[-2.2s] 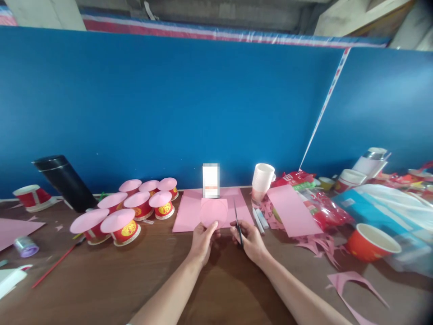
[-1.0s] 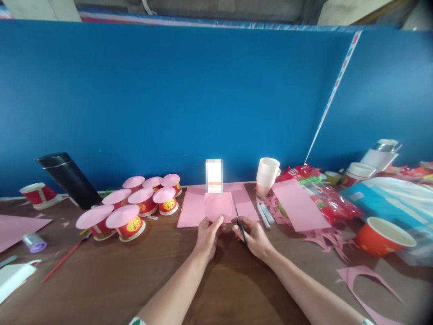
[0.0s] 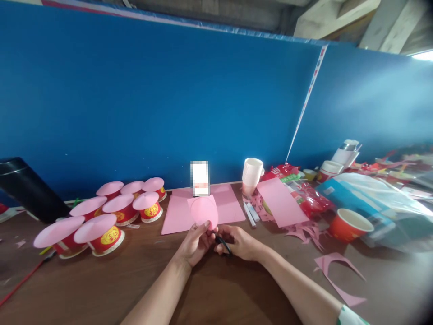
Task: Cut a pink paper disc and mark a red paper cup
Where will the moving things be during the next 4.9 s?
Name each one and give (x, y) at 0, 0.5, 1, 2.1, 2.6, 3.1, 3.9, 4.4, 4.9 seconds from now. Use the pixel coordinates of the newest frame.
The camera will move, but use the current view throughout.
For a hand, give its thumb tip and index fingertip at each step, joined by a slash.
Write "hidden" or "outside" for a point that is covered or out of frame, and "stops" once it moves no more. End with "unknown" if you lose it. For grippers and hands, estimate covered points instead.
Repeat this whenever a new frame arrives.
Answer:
right hand: (218, 250)/(216, 241) (233, 217)/(231, 214) (239, 214)/(238, 217) (243, 213)/(244, 212) (250, 197)/(251, 197) (240, 213)/(240, 207) unknown

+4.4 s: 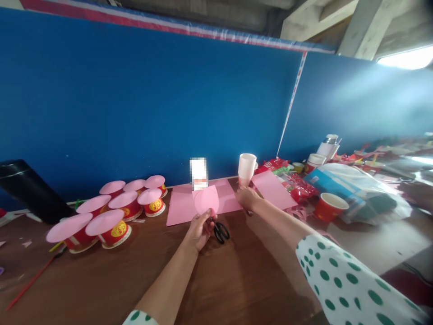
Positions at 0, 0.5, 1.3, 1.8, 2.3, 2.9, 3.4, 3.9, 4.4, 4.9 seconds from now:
black-handled scissors: (217, 227) (217, 227) (243, 161) (224, 212) (223, 215) (223, 214) (222, 212) (226, 210) (223, 212) (225, 215)
right hand: (237, 197)/(237, 193) (231, 216)/(228, 216) (240, 167)/(237, 162) (219, 215)/(220, 206) (218, 218)/(217, 212) (218, 217)/(217, 211) (218, 217)/(216, 211) (222, 213)/(221, 210) (219, 218)/(218, 216) (220, 218)/(218, 213)

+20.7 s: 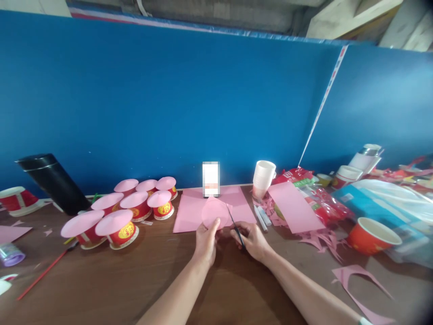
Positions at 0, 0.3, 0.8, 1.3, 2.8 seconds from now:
black-handled scissors: (236, 229) (236, 229) (239, 227) (239, 226) (233, 246)
left hand: (221, 218)/(218, 222) (220, 218)/(218, 220) (221, 219)/(217, 220) (217, 220)/(213, 221) (223, 231)/(232, 237)
right hand: (232, 233)/(230, 230) (231, 233)/(230, 230) (232, 230)/(231, 227) (234, 228)/(241, 230) (230, 245)/(226, 244)

